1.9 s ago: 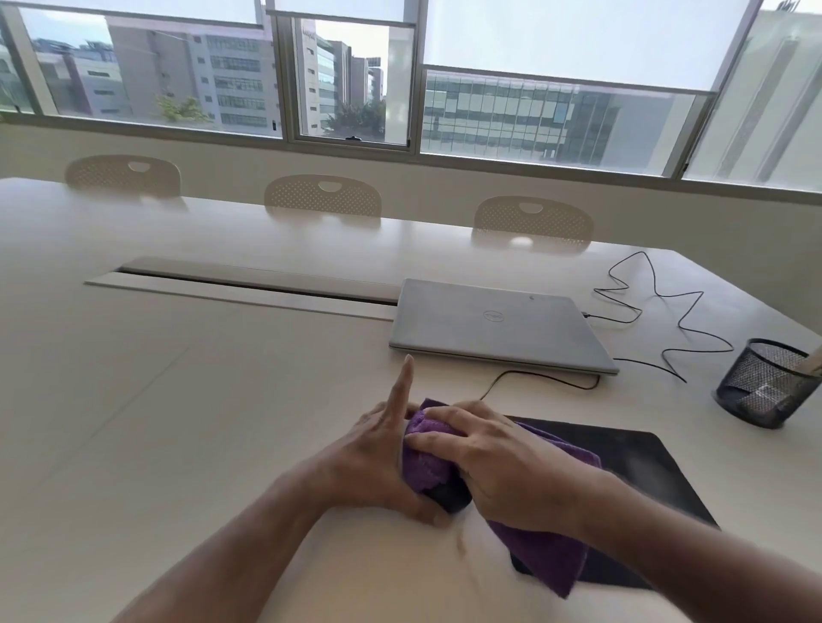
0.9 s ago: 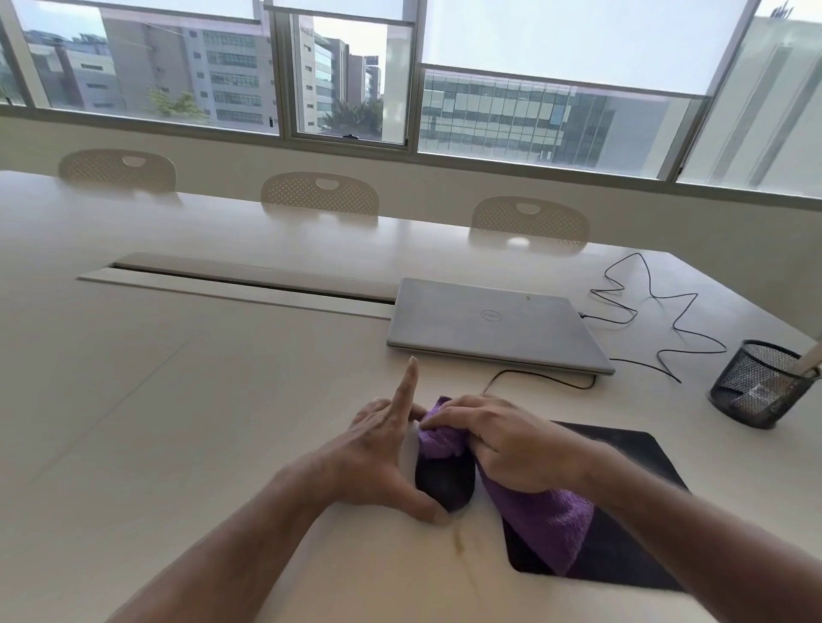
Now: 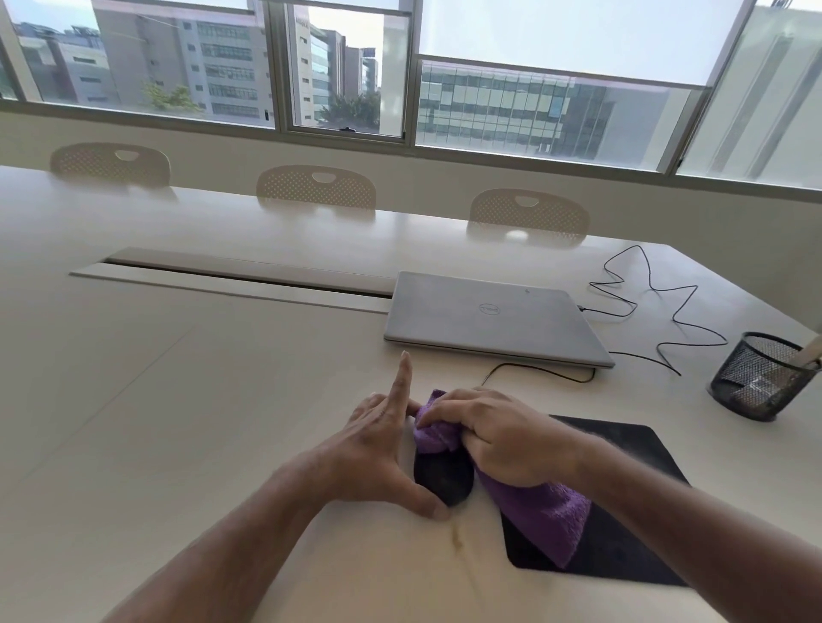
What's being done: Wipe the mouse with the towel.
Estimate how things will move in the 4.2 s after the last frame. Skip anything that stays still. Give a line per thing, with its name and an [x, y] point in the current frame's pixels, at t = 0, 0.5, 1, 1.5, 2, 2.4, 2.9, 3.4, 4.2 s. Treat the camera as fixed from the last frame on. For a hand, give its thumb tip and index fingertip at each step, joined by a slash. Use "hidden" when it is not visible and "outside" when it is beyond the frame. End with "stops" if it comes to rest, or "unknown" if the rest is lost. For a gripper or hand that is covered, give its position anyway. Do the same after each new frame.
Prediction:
purple towel: [520, 495] [516, 506] [519, 494] [508, 498] [515, 495] [525, 517] [592, 423] [532, 463] [527, 451]
black wired mouse: [444, 465] [443, 469] [443, 463] [440, 465] [442, 456] [443, 449] [448, 451] stops
left hand: [445, 508]/[403, 349] [447, 510]/[405, 352] [447, 511]/[402, 347] [447, 511]/[404, 341] [446, 509]/[409, 345] [446, 505]/[412, 348] [454, 511]/[445, 376] [450, 490]/[450, 463] [455, 497]/[455, 464]
right hand: [469, 432]/[414, 419] [461, 437]/[407, 424] [454, 424]/[416, 420] [448, 431]/[414, 427] [459, 471]/[415, 462] [467, 487]/[421, 478] [567, 353]/[549, 345] [476, 408]/[434, 408] [466, 403]/[440, 407]

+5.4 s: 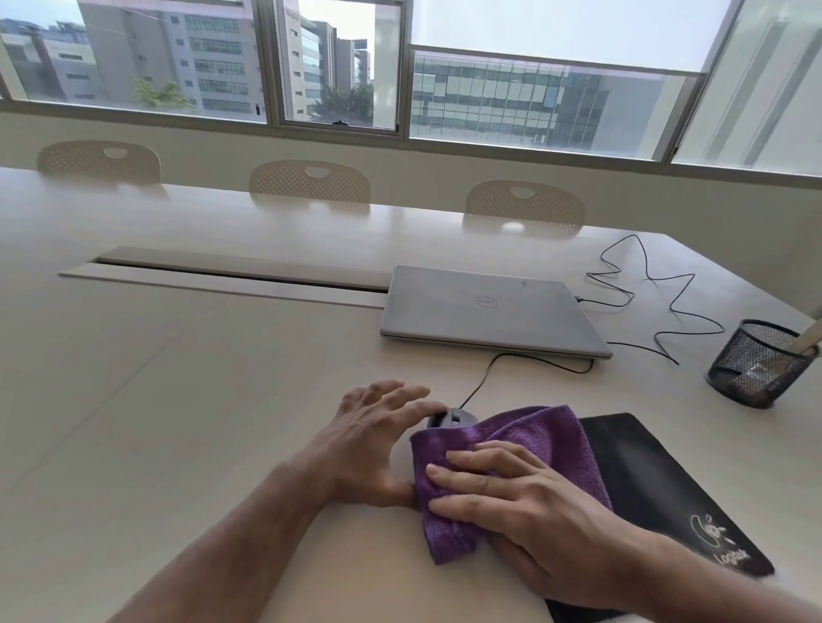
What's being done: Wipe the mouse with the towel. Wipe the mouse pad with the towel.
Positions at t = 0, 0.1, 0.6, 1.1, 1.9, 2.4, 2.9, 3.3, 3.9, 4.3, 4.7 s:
purple towel: [514, 462] [509, 464] [643, 431] [690, 461] [724, 476] [652, 471] [648, 450] [642, 472] [633, 469] [616, 451] [618, 427]
black wired mouse: [447, 430] [448, 431] [454, 464] stops
black Logitech mouse pad: [616, 504] [616, 504] [616, 504] [620, 516] [638, 503] [613, 498] stops
left hand: [437, 496]/[444, 400] [439, 498]/[445, 400] [447, 501]/[443, 382] [548, 535]/[513, 424] [546, 523]/[517, 410] [537, 517]/[514, 408] [534, 521]/[507, 408] [530, 532]/[507, 409] [530, 537]/[509, 411] [530, 531]/[503, 369] [533, 534]/[503, 366]
right hand: [473, 514]/[429, 499] [483, 507]/[434, 495] [666, 377]/[638, 351] [628, 485]/[596, 448] [627, 460]/[617, 446] [574, 463]/[571, 419] [549, 428]/[542, 415] [554, 488]/[542, 473] [542, 481]/[532, 469] [520, 458]/[512, 448] [530, 417]/[522, 414]

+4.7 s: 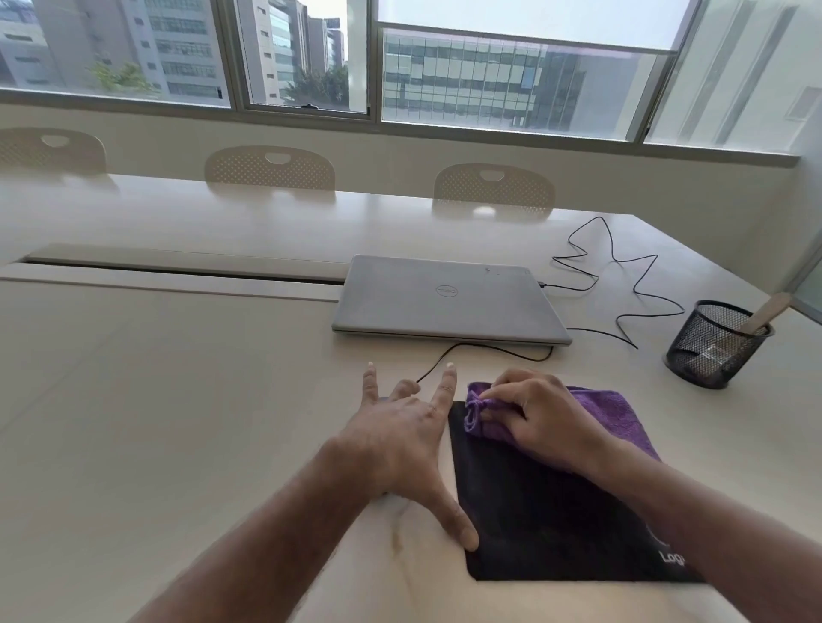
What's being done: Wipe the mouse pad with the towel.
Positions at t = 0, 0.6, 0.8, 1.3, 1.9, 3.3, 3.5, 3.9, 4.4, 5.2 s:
purple towel: [568, 419] [570, 451] [559, 415] [567, 461] [549, 412] [567, 458] [598, 502] [615, 460] [604, 479] [600, 432]
black Logitech mouse pad: [563, 491] [563, 491] [563, 491] [563, 491] [563, 491] [563, 491] [563, 491] [563, 464] [563, 467] [568, 469]
left hand: [476, 537]/[452, 359] [476, 536]/[450, 358] [477, 538]/[450, 357] [475, 537]/[447, 361] [476, 534]/[447, 359] [471, 545]/[460, 364] [470, 552]/[457, 382] [490, 516]/[455, 368] [500, 514]/[460, 398] [499, 519]/[452, 404]
right hand: [480, 412]/[473, 409] [481, 480]/[472, 467] [470, 408]/[466, 405] [470, 496]/[461, 484] [458, 404]/[461, 405] [465, 469]/[461, 465] [495, 541]/[489, 536] [497, 434]/[506, 435] [496, 447]/[521, 457] [496, 382]/[507, 369]

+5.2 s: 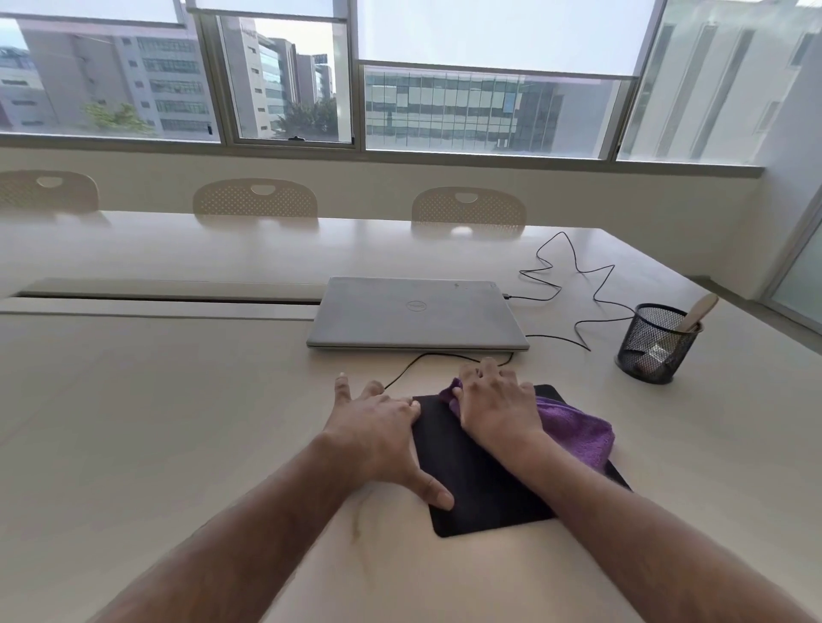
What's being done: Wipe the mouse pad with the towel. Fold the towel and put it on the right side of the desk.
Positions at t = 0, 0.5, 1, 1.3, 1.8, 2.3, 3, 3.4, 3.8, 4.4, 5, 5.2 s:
purple towel: [550, 426] [638, 430] [595, 475] [685, 482] [489, 465] [447, 484] [484, 518] [610, 513] [695, 518] outside outside outside
left hand: [450, 506]/[416, 408] [452, 503]/[419, 404] [447, 505]/[416, 402] [446, 504]/[418, 404] [373, 424]/[417, 420] [381, 413]/[427, 417] [426, 479]/[417, 415] [424, 473]/[439, 424] [427, 464]/[445, 435] [454, 469]/[447, 435] [467, 485]/[461, 448] [493, 487]/[487, 449]
right hand: [455, 385]/[466, 374] [537, 386]/[550, 380] [483, 444]/[494, 427] [561, 438]/[575, 422] [390, 450]/[396, 446] [353, 493]/[342, 493] [430, 585]/[420, 603] [576, 556]/[571, 573] [610, 507]/[598, 516] outside outside outside

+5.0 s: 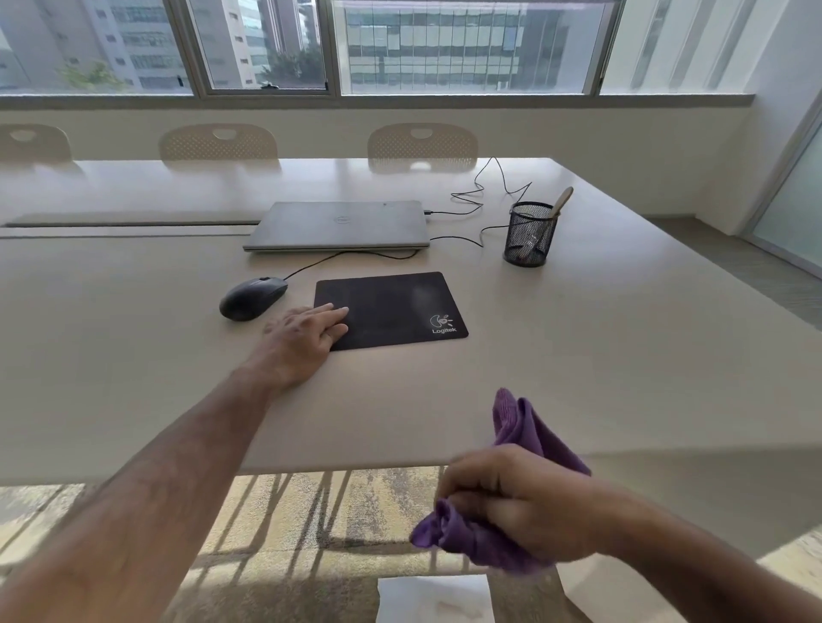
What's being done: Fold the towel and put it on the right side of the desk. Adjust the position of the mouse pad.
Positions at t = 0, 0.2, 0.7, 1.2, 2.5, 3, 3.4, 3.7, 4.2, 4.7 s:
purple towel: [503, 495] [497, 427] [471, 310] [440, 285] [600, 292] [582, 279] stops
black Logitech mouse pad: [388, 310] [388, 310] [388, 310] [388, 310] [388, 310] [388, 310] [388, 310] [384, 310] [387, 301] [472, 290]
left hand: [341, 323]/[345, 304] [358, 322]/[362, 302] [487, 293]/[479, 277] [463, 267]/[458, 267] [581, 303]/[547, 275] [450, 256]/[430, 240] [360, 289]/[319, 279] [360, 290]/[321, 290] [339, 291]/[342, 270] [425, 285]/[427, 258]
right hand: [448, 492]/[444, 517] [480, 425]/[473, 401] [501, 273]/[467, 270] [523, 249]/[493, 281] [616, 288]/[620, 285] [501, 256]/[515, 254] [426, 293]/[459, 300] [426, 296]/[449, 297] [431, 305]/[443, 285] [527, 289]/[521, 277]

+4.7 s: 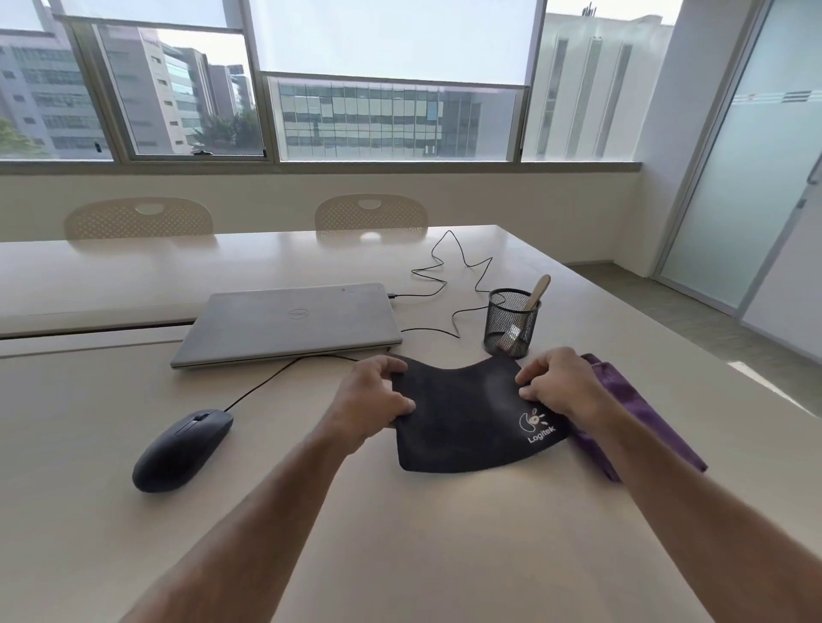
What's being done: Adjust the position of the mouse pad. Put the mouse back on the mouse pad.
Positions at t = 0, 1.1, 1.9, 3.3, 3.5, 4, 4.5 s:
black wired mouse: [182, 451] [182, 451] [164, 453] [451, 360] [472, 367] [462, 400] [460, 401]
left hand: [411, 406]/[409, 370] [342, 375]/[328, 335] [171, 407]/[164, 384] [326, 394]/[311, 368] [350, 393]/[333, 367] [359, 393]/[343, 365] [359, 393]/[342, 364]
right hand: [526, 398]/[520, 387] [404, 359]/[413, 339] [127, 449]/[179, 413] [434, 375]/[434, 344] [459, 382]/[460, 353] [449, 414]/[449, 381] [438, 410]/[449, 376]

